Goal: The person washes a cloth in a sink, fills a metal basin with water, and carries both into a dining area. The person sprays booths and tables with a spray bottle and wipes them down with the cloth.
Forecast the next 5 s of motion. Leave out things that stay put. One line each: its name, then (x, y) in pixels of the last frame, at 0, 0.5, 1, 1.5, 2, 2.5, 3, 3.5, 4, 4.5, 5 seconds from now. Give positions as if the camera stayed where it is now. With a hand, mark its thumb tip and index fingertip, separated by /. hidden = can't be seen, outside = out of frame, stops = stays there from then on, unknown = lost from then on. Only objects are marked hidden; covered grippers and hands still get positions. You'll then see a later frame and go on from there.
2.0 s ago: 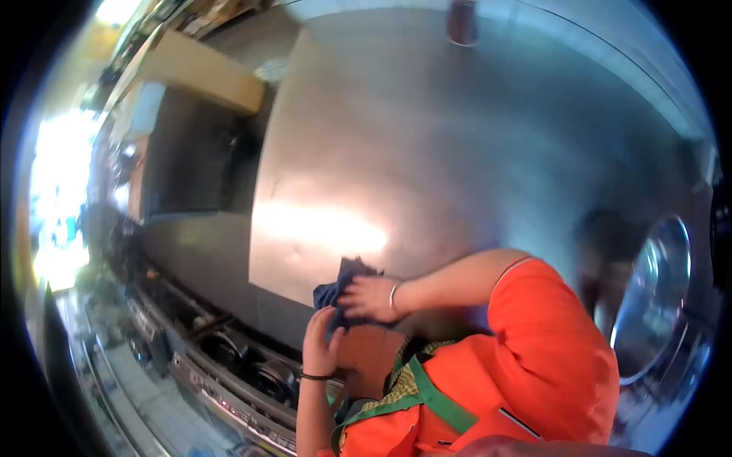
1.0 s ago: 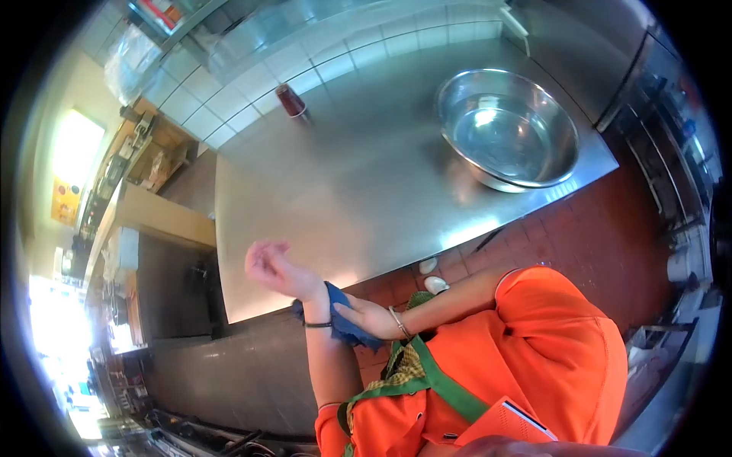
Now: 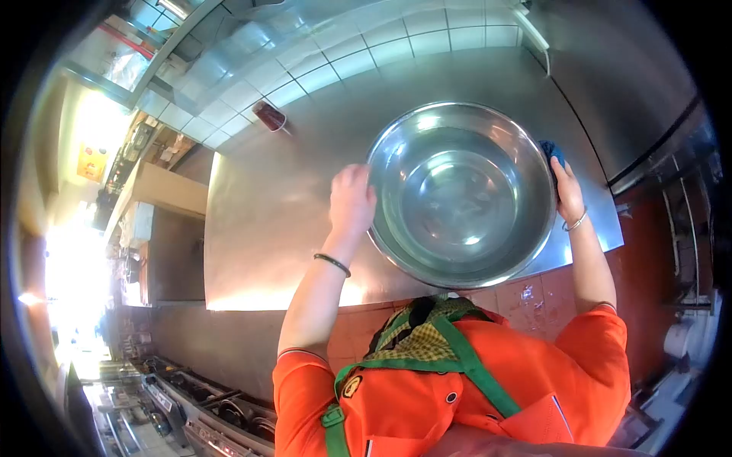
dark blue cloth: (551, 157) (546, 149) (543, 148) (493, 143) (275, 206) (181, 223) (181, 206) (176, 160) (177, 109) (173, 90) (158, 106)
large steel basin: (460, 194) (460, 195) (453, 191) (401, 220) (234, 292) (167, 298) (162, 255) (162, 198) (166, 138) (161, 117) (148, 127)
left hand: (369, 187)/(366, 169) (388, 170)/(396, 159) (375, 216)/(371, 208) (323, 260)/(323, 254) (194, 338)/(196, 334) (151, 332)/(153, 331) (138, 279)/(139, 278) (145, 217)/(146, 217) (150, 154)/(151, 154) (152, 138)/(153, 137) (142, 144)/(142, 144)
right hand: (555, 159)/(547, 158) (546, 155)/(546, 150) (536, 160)/(535, 144) (491, 168)/(483, 148) (283, 225)/(276, 211) (187, 233)/(186, 228) (184, 215)/(186, 210) (176, 170)/(180, 163) (177, 116)/(179, 112) (173, 94)/(174, 92) (160, 108)/(160, 108)

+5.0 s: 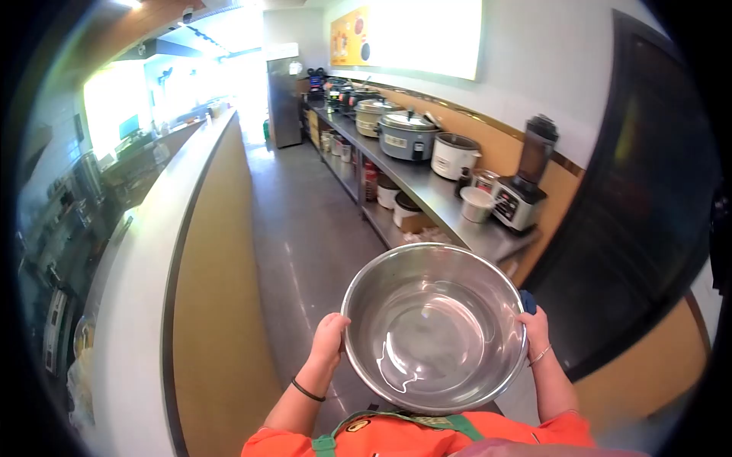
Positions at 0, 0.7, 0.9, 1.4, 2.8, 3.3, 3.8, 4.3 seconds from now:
dark blue cloth: (527, 302) (380, 153) (362, 137) (328, 113) (278, 99) (253, 102) (228, 107) (205, 114)
large steel basin: (435, 328) (337, 169) (323, 150) (301, 124) (263, 106) (242, 109) (220, 113) (199, 121)
left hand: (347, 322)/(349, 321) (294, 173)/(295, 173) (288, 150)/(288, 150) (277, 124)/(277, 125) (251, 108)/(251, 108) (233, 110)/(233, 110) (212, 114)/(212, 114) (192, 122)/(192, 122)
right hand: (520, 319)/(519, 311) (377, 158)/(376, 156) (359, 142)/(359, 141) (326, 116)/(326, 116) (277, 101)/(277, 101) (253, 104)/(252, 104) (228, 108)/(228, 108) (206, 115)/(205, 115)

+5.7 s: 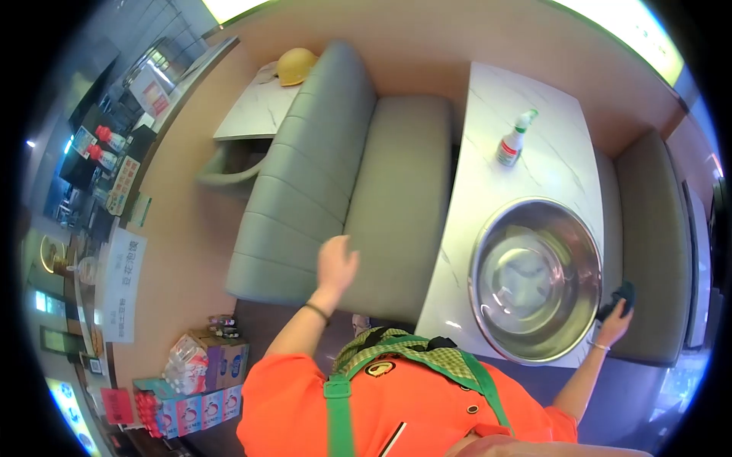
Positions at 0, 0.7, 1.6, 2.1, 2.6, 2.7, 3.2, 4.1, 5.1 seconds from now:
dark blue cloth: (619, 300) (317, 213) (270, 215) (307, 224) (260, 146) (255, 122) stops
white spray bottle with green nozzle: (514, 141) (514, 141) (514, 141) (532, 128) (434, 93) (410, 87) (377, 65) (378, 47) (377, 77)
left hand: (354, 255)/(345, 239) (236, 264)/(233, 257) (248, 215)/(265, 212) (283, 213)/(303, 212) (262, 148)/(253, 139) (262, 132)/(252, 119) (267, 138)/(259, 121) stops
right hand: (622, 299)/(627, 299) (322, 206)/(328, 201) (271, 245)/(269, 223) (516, 120)/(545, 129) (426, 63)/(426, 55) (402, 59)/(401, 51) (365, 41)/(365, 41) (361, 27)/(362, 29) (365, 56)/(363, 55)

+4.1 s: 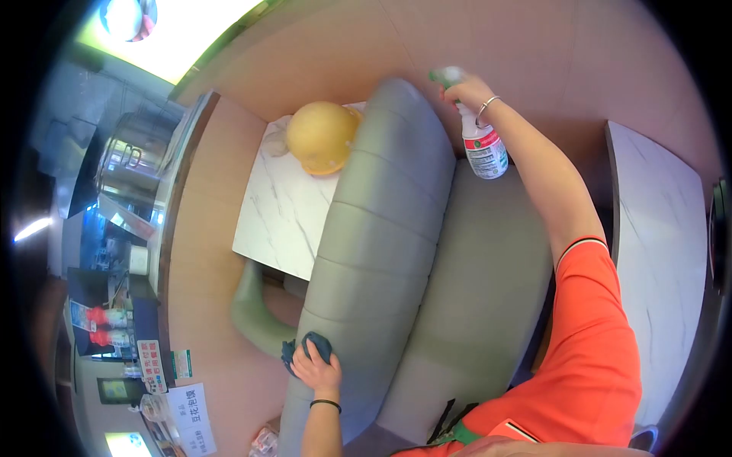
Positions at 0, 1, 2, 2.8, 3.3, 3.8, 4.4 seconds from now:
dark blue cloth: (309, 348) (309, 348) outside outside outside outside outside
white spray bottle with green nozzle: (478, 131) (509, 270) outside outside outside stops
left hand: (329, 355)/(308, 341) (325, 351)/(308, 339) outside outside outside outside outside
right hand: (447, 95)/(449, 97) (492, 239)/(486, 229) outside outside outside outside outside

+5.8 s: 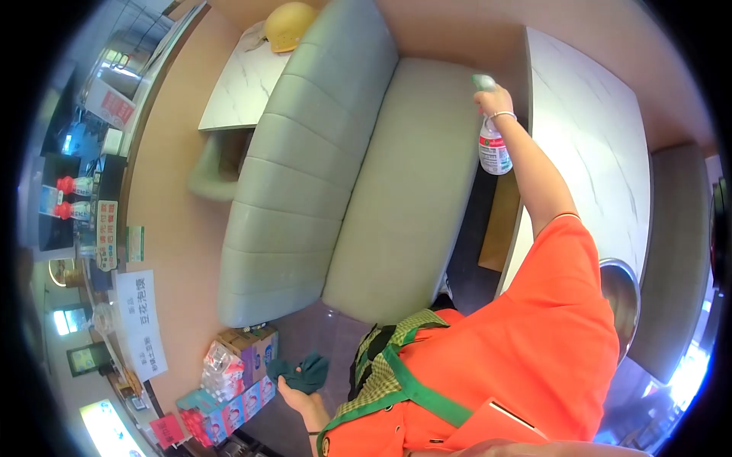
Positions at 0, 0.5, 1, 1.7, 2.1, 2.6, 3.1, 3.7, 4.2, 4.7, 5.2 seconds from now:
dark blue cloth: (299, 372) (303, 368) (306, 365) (309, 367) (307, 366) (290, 361) (289, 363) (370, 368) (503, 347) stops
white spray bottle with green nozzle: (492, 130) (526, 129) (513, 113) (487, 128) (532, 167) (500, 300) (485, 343) outside outside (618, 430) (651, 404)
left hand: (278, 377)/(283, 368) (283, 373)/(288, 363) (286, 370)/(290, 360) (290, 372)/(291, 363) (288, 371)/(290, 362) (272, 367)/(275, 358) (270, 372)/(274, 364) (365, 391)/(375, 377) (527, 435)/(541, 425) (619, 433)/(627, 426) (649, 409)/(654, 402)
right hand: (478, 97)/(481, 97) (516, 98)/(518, 102) (497, 78)/(499, 80) (458, 101)/(459, 99) (508, 140)/(509, 137) (479, 272)/(478, 267) (479, 315)/(480, 309) outside outside (601, 450)/(613, 446) (608, 434)/(609, 429)

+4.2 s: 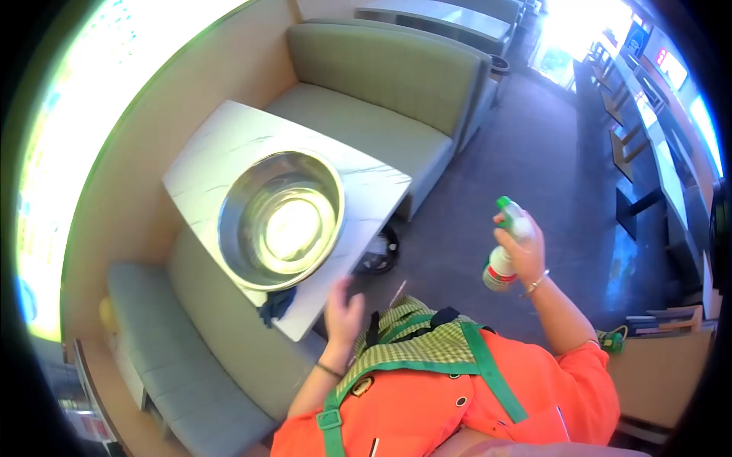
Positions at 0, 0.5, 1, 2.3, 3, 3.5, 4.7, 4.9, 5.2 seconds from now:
dark blue cloth: (276, 305) (276, 305) (276, 305) (276, 305) (276, 305) hidden (405, 123) (405, 135) (360, 129)
white spray bottle with green nozzle: (507, 249) (460, 123) (468, 72) (424, 105) (434, 283) (417, 343) (408, 136) (395, 119) (390, 128)
left hand: (361, 297)/(343, 277) (470, 117)/(463, 107) (476, 72)/(468, 68) (426, 103)/(417, 103) (432, 273)/(423, 283) (408, 338)/(401, 351) (411, 135)/(398, 134) (399, 118)/(389, 120) (395, 129)/(386, 128)
right hand: (496, 232)/(501, 212) (490, 143)/(493, 121) (522, 133)/(519, 133) outside (287, 134)/(271, 139) (264, 319)/(255, 312) (415, 132)/(407, 128) (408, 140)/(402, 128) (360, 134)/(351, 124)

